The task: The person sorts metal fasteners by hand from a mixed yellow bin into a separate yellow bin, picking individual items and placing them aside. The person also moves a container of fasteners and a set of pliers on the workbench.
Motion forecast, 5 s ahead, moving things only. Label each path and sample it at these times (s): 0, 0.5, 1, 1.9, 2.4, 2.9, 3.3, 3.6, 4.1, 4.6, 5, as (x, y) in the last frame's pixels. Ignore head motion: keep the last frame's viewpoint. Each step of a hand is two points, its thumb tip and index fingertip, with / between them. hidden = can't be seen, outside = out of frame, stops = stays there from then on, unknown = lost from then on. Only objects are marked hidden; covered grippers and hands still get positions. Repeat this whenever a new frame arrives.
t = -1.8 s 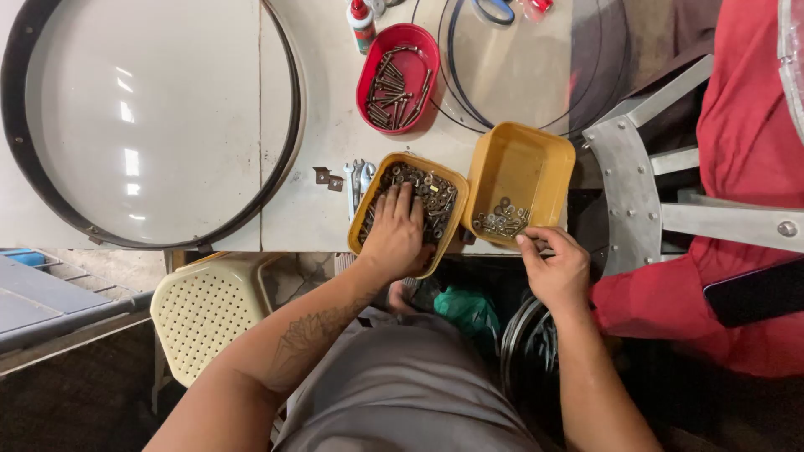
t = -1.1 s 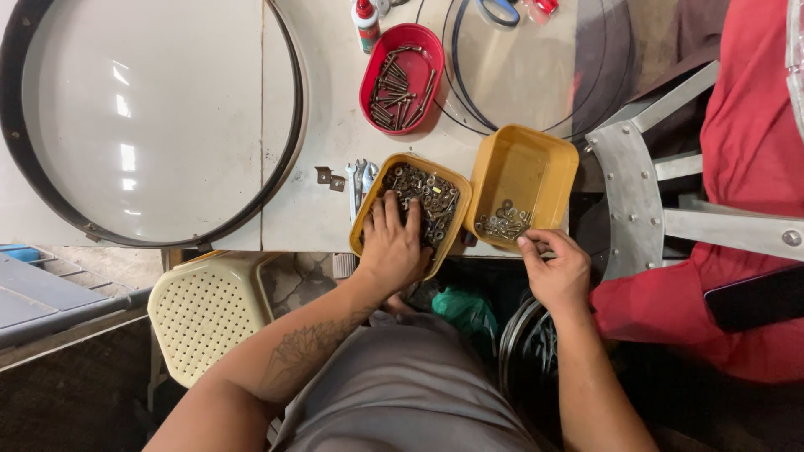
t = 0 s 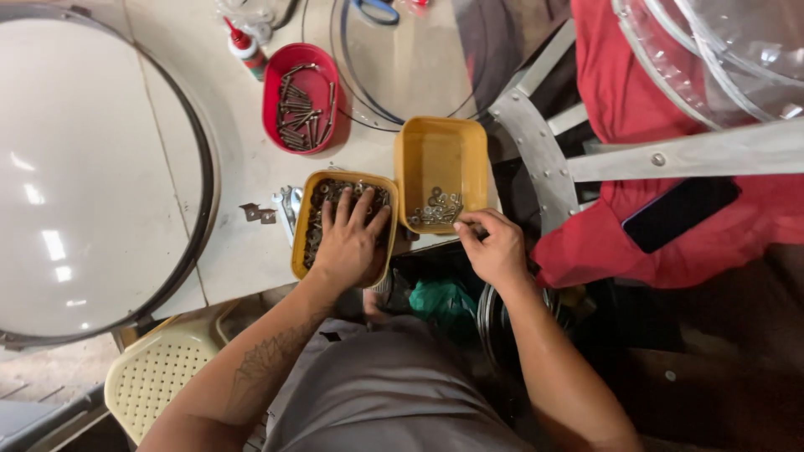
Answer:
left hand: (371, 238)/(386, 211) (383, 254)/(386, 205) (379, 250)/(377, 208) (354, 241)/(341, 222) (361, 238)/(362, 222) (346, 251)/(343, 228) (359, 244)/(359, 219) (375, 247)/(375, 220) (351, 252)/(350, 238) (354, 252)/(349, 232) (370, 243)/(363, 231)

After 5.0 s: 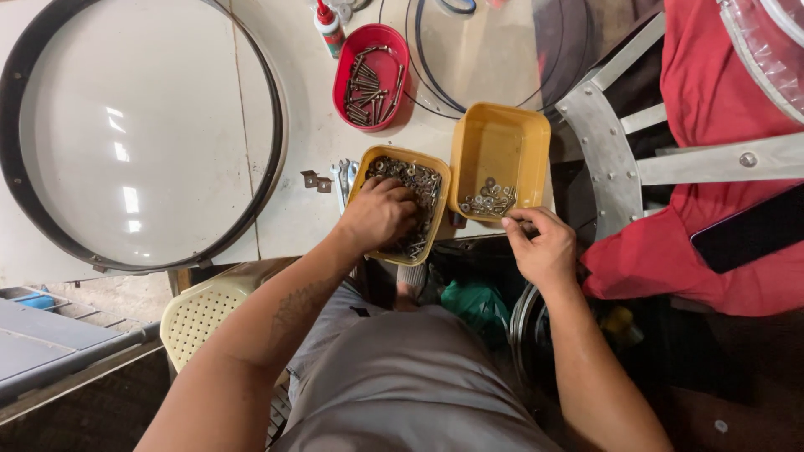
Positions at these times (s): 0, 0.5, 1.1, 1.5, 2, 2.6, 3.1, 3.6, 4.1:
left hand: (416, 222)/(412, 210) (418, 224)/(426, 202) (405, 221)/(403, 204) (393, 202)/(402, 187) (405, 224)/(413, 207) (391, 200)/(395, 190) (415, 215)/(412, 205) (403, 181)/(401, 173) (413, 233)/(426, 220)

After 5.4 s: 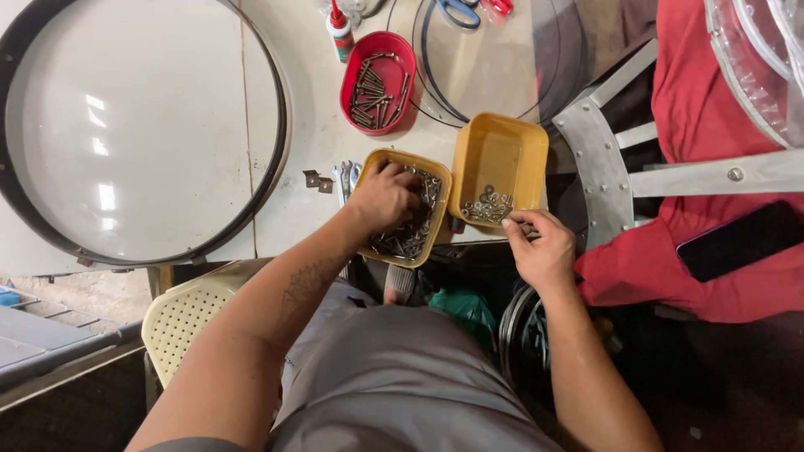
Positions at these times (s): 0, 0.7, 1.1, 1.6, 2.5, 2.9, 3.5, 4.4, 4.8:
handful of small metal fasteners: (529, 231) (520, 238) (520, 250) (518, 249) stops
left hand: (413, 219)/(415, 207) (413, 246)/(417, 223) (409, 229)/(414, 215) (405, 242)/(409, 228) (406, 199)/(413, 187) (401, 248)/(410, 227) (407, 221)/(412, 204) (402, 193)/(403, 186) (405, 229)/(415, 226)
right hand: (507, 221)/(512, 215) (499, 227)/(505, 220) (500, 238)/(507, 233) (498, 237)/(504, 233) (497, 234)/(502, 230) (497, 235)/(503, 231) stops

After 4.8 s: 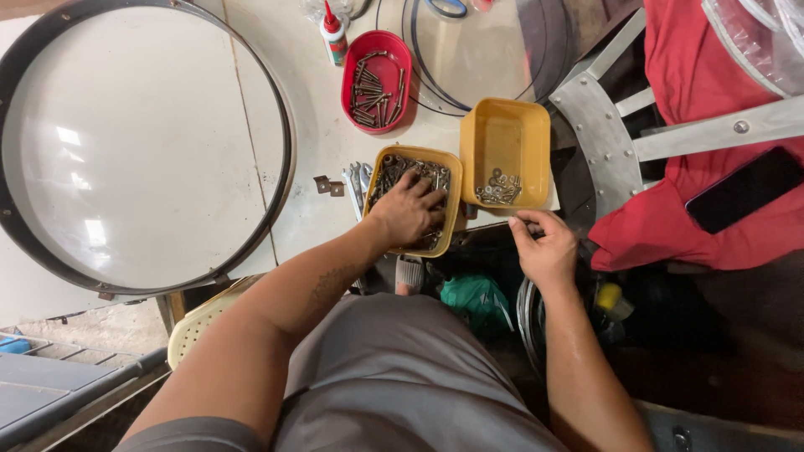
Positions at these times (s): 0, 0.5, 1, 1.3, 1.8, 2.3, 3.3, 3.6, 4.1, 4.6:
left hand: (424, 220)/(432, 216) (417, 213)/(408, 211) (409, 206)/(400, 207) (426, 234)/(421, 217) (418, 212)/(420, 194) (415, 238)/(423, 198) (393, 223)/(413, 185) (392, 230)/(415, 189) (407, 230)/(423, 183) (417, 214)/(418, 187)
right hand: (513, 219)/(519, 214) (520, 221)/(526, 217) (520, 224)/(526, 220) (515, 225)/(521, 221) (516, 230)/(521, 226) (515, 225)/(519, 220) (507, 221)/(512, 217) (503, 221)/(508, 218) (502, 225)/(506, 221) (497, 223)/(502, 219)

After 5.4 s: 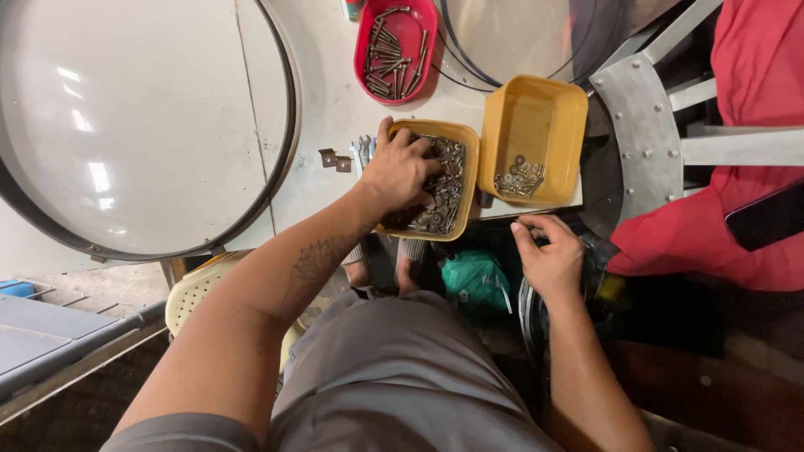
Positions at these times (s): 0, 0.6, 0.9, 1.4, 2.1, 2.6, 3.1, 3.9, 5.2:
handful of small metal fasteners: (538, 235) (499, 224) (433, 189) (357, 197) hidden hidden hidden hidden hidden
left hand: (431, 205)/(432, 173) (426, 169)/(427, 162) (431, 192)/(431, 180) (370, 201)/(367, 193) (362, 258)/(375, 233) stops
right hand: (516, 225)/(522, 220) (475, 214)/(477, 208) (437, 190)/(433, 184) (403, 211)/(384, 211) (438, 189)/(422, 190) (422, 206)/(398, 212) (411, 215)/(386, 221) (409, 221)/(390, 219) (410, 221)/(394, 208)

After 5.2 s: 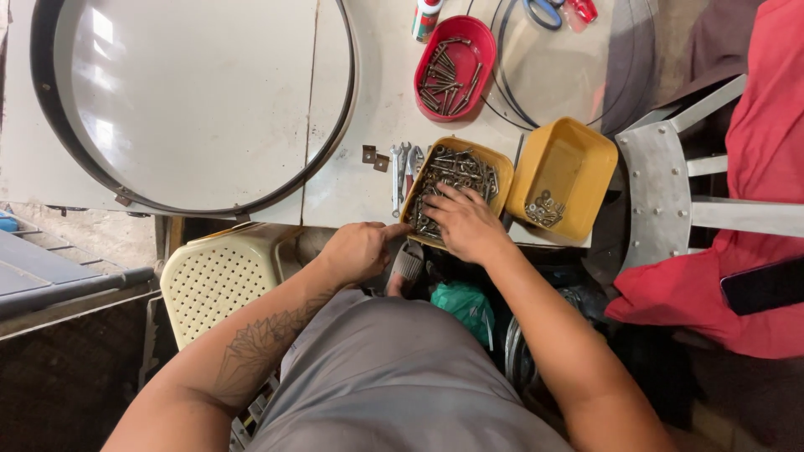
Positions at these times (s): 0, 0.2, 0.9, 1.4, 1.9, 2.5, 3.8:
right hand: (439, 227)/(425, 213) (446, 233)/(431, 218) (432, 226)/(411, 222) (454, 223)/(441, 222) (432, 220)/(421, 211) (454, 236)/(443, 227) (431, 221)/(429, 216)

